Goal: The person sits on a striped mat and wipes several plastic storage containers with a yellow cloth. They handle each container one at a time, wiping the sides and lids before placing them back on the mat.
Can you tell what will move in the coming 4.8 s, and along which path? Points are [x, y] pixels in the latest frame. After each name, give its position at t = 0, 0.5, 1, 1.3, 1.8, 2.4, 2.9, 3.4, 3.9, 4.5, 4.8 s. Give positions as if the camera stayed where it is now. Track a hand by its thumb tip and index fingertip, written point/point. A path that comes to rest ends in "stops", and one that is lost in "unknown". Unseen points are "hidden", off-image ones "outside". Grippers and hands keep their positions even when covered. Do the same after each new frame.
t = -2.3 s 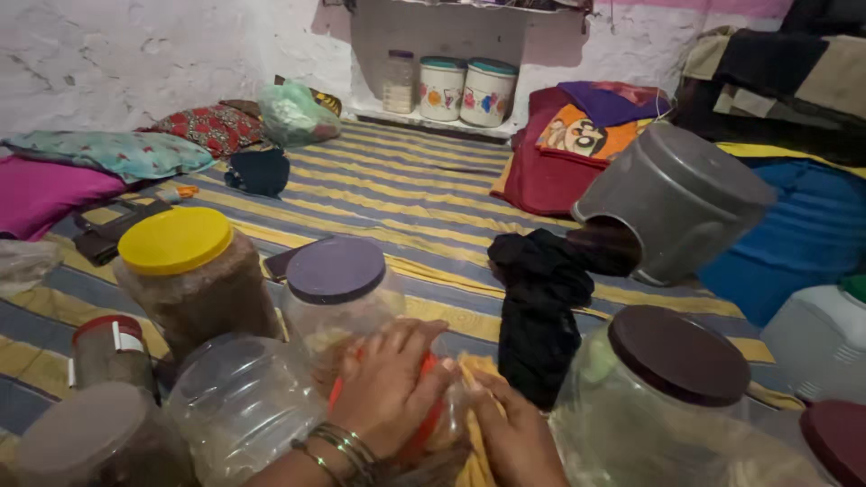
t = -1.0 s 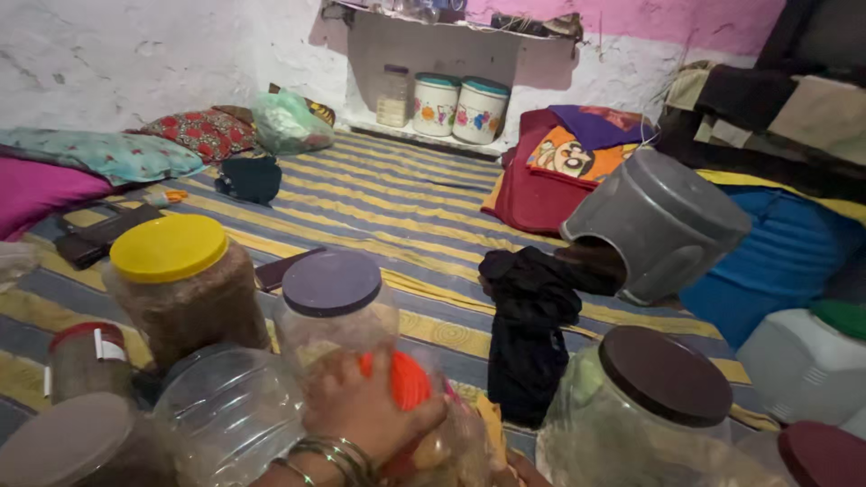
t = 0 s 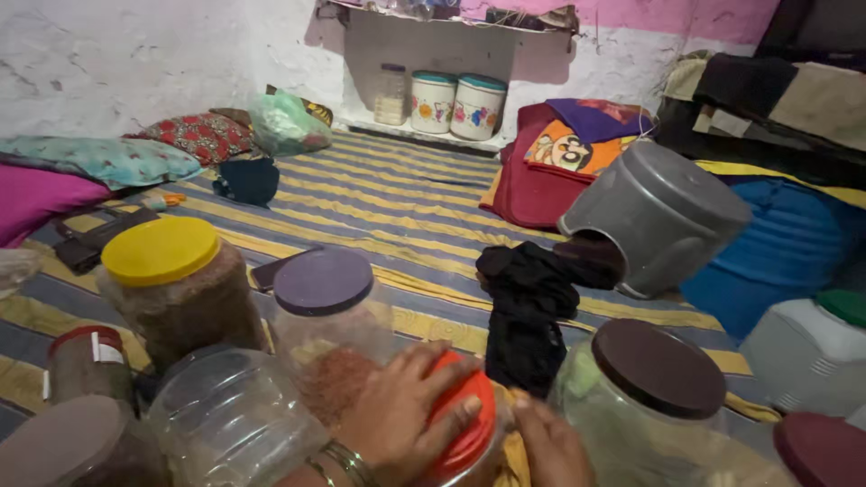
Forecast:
yellow cloth: [511, 446] [510, 438] [458, 352] [333, 308] [206, 321] [220, 353] [274, 404] [298, 424] [533, 427] outside outside
empty clear jar with blue-grey lid: [233, 417] [233, 417] [233, 417] [233, 417] [233, 417] [175, 433] [202, 454] [191, 463] [346, 484] outside outside
left hand: [469, 407]/[471, 363] [469, 388]/[469, 349] [366, 338]/[362, 308] [271, 319]/[266, 295] [209, 351]/[185, 322] [203, 356]/[188, 344] [259, 354]/[222, 349] [265, 370]/[236, 321] [448, 239]/[383, 156] outside/[696, 366] outside/[637, 453]
right hand: [523, 400]/[511, 398] [521, 409]/[512, 394] [462, 324]/[464, 297] [322, 308]/[324, 277] [183, 358]/[186, 334] [199, 398]/[209, 357] [273, 426]/[289, 375] [295, 432]/[323, 376] [548, 329]/[544, 252] outside [780, 437]/[767, 385]

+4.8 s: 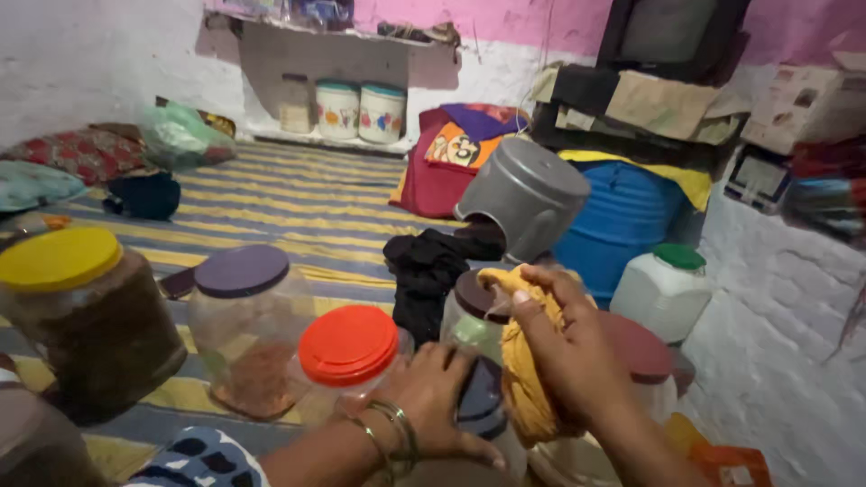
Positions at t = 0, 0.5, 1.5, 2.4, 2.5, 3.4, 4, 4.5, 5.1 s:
yellow cloth: [525, 358] [466, 384] [445, 365] [441, 365] [437, 363] [522, 424] [515, 442] [508, 434] [479, 408]
empty clear jar with blue-grey lid: [467, 433] [444, 438] [433, 439] hidden hidden [458, 435] [464, 436] [464, 432] [449, 435]
left hand: [494, 466]/[471, 348] [472, 445]/[432, 343] [458, 466]/[402, 343] [438, 420]/[400, 339] [434, 423]/[398, 338] [472, 482]/[450, 345] [463, 472]/[445, 351] [450, 472]/[433, 356] outside/[439, 356]
right hand: [521, 297]/[522, 271] [460, 369]/[466, 348] [434, 352]/[443, 349] [410, 397]/[419, 370] [417, 392]/[424, 369] [504, 367]/[499, 358] [523, 434]/[519, 430] [508, 415]/[502, 404] [484, 396]/[490, 379]

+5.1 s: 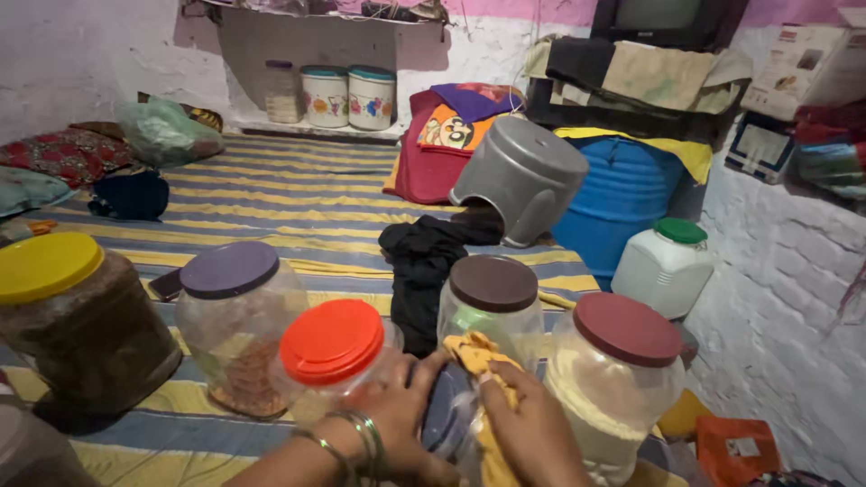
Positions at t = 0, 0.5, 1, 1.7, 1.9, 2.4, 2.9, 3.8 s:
yellow cloth: [484, 399] [501, 399] [490, 401] [514, 423] [524, 421] [501, 447] [515, 463] [546, 448]
empty clear jar with blue-grey lid: [453, 433] [460, 439] [455, 437] [465, 433] [469, 435] [449, 455] [455, 482] [489, 471]
left hand: [452, 484]/[441, 348] outside/[456, 364] outside/[453, 360] [456, 479]/[444, 361] [490, 474]/[453, 350] [481, 421]/[456, 354] [469, 430]/[451, 362] outside/[491, 367]
right hand: [489, 387]/[495, 368] [493, 401]/[504, 377] [485, 395]/[494, 367] [494, 377]/[494, 368] [518, 378]/[518, 373] [499, 402]/[493, 393] [493, 392]/[484, 402] [532, 380]/[520, 369]

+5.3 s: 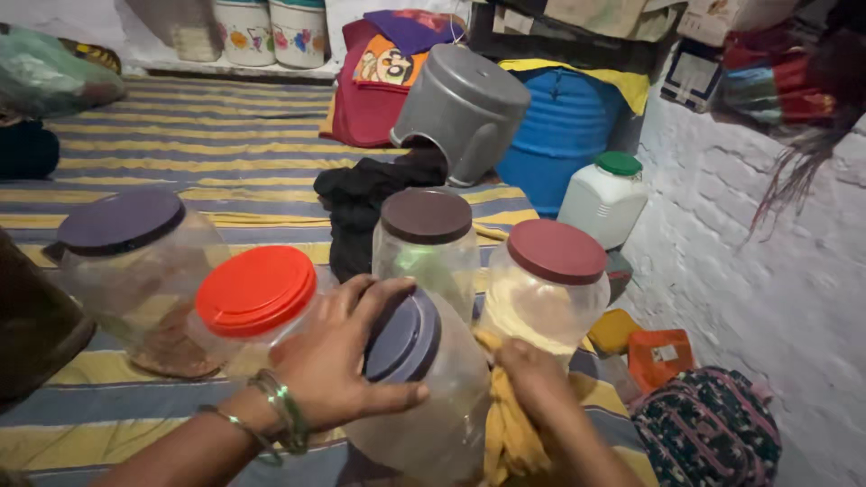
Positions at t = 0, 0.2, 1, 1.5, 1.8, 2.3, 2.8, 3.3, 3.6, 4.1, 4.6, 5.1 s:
yellow cloth: [509, 419] [471, 386] [422, 373] [473, 392] [418, 365] [429, 364] [443, 366] [431, 350] [474, 390] [453, 378] [462, 376] [443, 379]
empty clear jar with blue-grey lid: [426, 390] [416, 395] [395, 404] [407, 397] [388, 414] [399, 410] [413, 409] [399, 408] [413, 401] [405, 404] [420, 408] [397, 402]
left hand: [417, 401]/[406, 280] [384, 429]/[409, 296] [393, 375]/[377, 297] [405, 378]/[390, 304] [401, 382]/[385, 289] [410, 393]/[390, 290] [410, 392]/[382, 300] [414, 392]/[391, 279] [415, 407]/[374, 288] [396, 442]/[408, 301] [421, 444]/[399, 312] [409, 435]/[388, 298]
right hand: [500, 352]/[490, 365] [462, 321]/[451, 316] [423, 314]/[421, 303] [462, 332]/[463, 328] [415, 328]/[421, 312] [420, 321]/[422, 310] [402, 304]/[405, 297] [421, 333]/[421, 313] [442, 317]/[442, 319] [432, 321]/[430, 305] [411, 308]/[406, 311] [435, 343]/[435, 325]

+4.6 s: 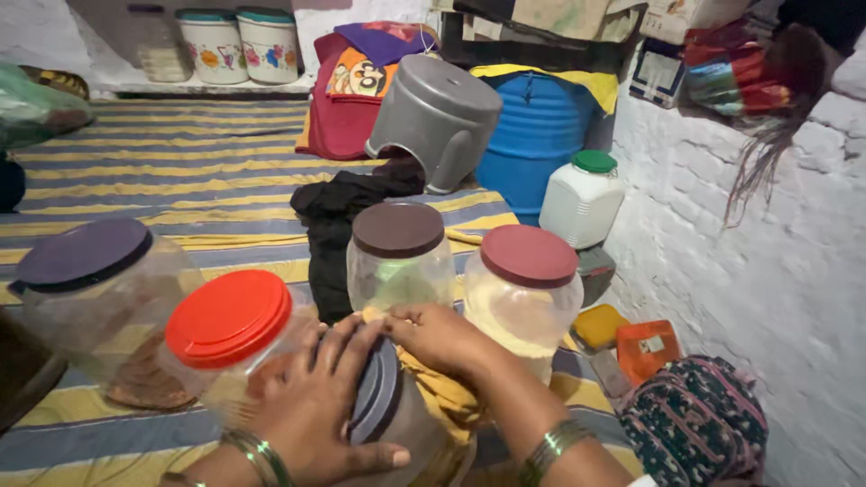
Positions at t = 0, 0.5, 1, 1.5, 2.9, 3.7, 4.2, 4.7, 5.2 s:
yellow cloth: [440, 390] [419, 395] [415, 371] [427, 400] [449, 408] [457, 320] [331, 291] [144, 249] [19, 241]
empty clear jar with blue-grey lid: [399, 426] [375, 422] [371, 425] [392, 434] [392, 416] [322, 374] [322, 374] hidden hidden
clear jar with purple lid: [111, 311] [111, 311] [111, 311] [111, 311] [111, 311] [111, 311] [111, 311] [80, 311] [91, 322]
left hand: [398, 464]/[372, 330] [386, 456]/[361, 316] [403, 452]/[392, 298] [397, 475]/[390, 320] [398, 457]/[378, 313] [248, 315]/[284, 154] outside/[52, 131] [6, 304]/[10, 195] [56, 281]/outside
right hand: [385, 325]/[381, 327] [410, 359]/[410, 341] [404, 366]/[409, 343] [390, 337]/[388, 316] [451, 386]/[457, 376] [449, 271]/[455, 256] [274, 209]/[292, 194] [55, 176]/[85, 180] outside

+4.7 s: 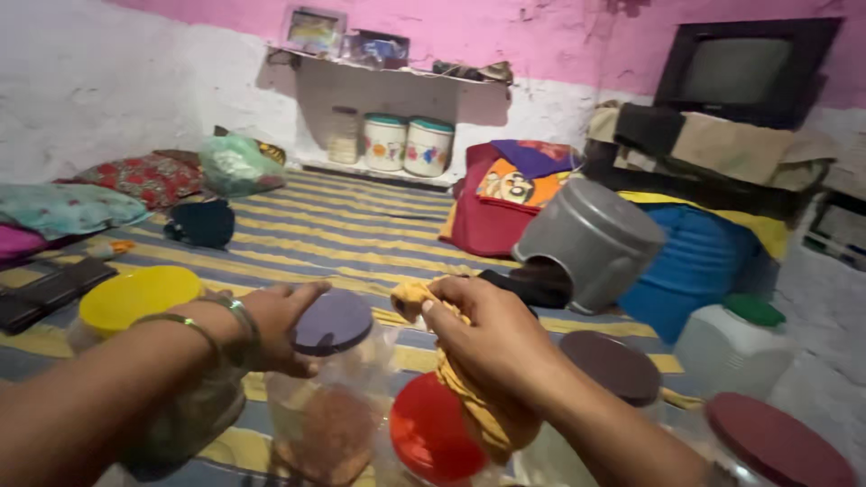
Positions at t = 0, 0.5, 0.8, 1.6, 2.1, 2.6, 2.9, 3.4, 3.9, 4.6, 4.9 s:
yellow cloth: [467, 379] [328, 324] [339, 322] [340, 347] [314, 348] [269, 361] [257, 339] [286, 349] [287, 342] [301, 351] [297, 343]
clear jar with purple lid: [332, 386] [321, 391] [330, 393] [340, 424] [311, 444] [290, 449] [302, 445] [309, 427] [299, 430] [309, 433] [305, 424]
left hand: [308, 376]/[325, 282] [324, 355]/[295, 274] [331, 345]/[326, 310] [356, 417]/[308, 338] [321, 427]/[267, 328] [234, 338]/[282, 343] [215, 333]/[260, 381] [218, 337]/[247, 383] [209, 336]/[237, 371] [225, 338]/[253, 364] [223, 334]/[255, 368]
right hand: [429, 306]/[425, 303] [303, 276]/[321, 245] [312, 303]/[332, 270] [324, 366]/[348, 309] [304, 364]/[333, 305] [268, 386]/[284, 342] [240, 373]/[245, 345] [237, 368]/[231, 354] [250, 335]/[250, 331] [269, 334]/[278, 329] [282, 367]/[296, 362]

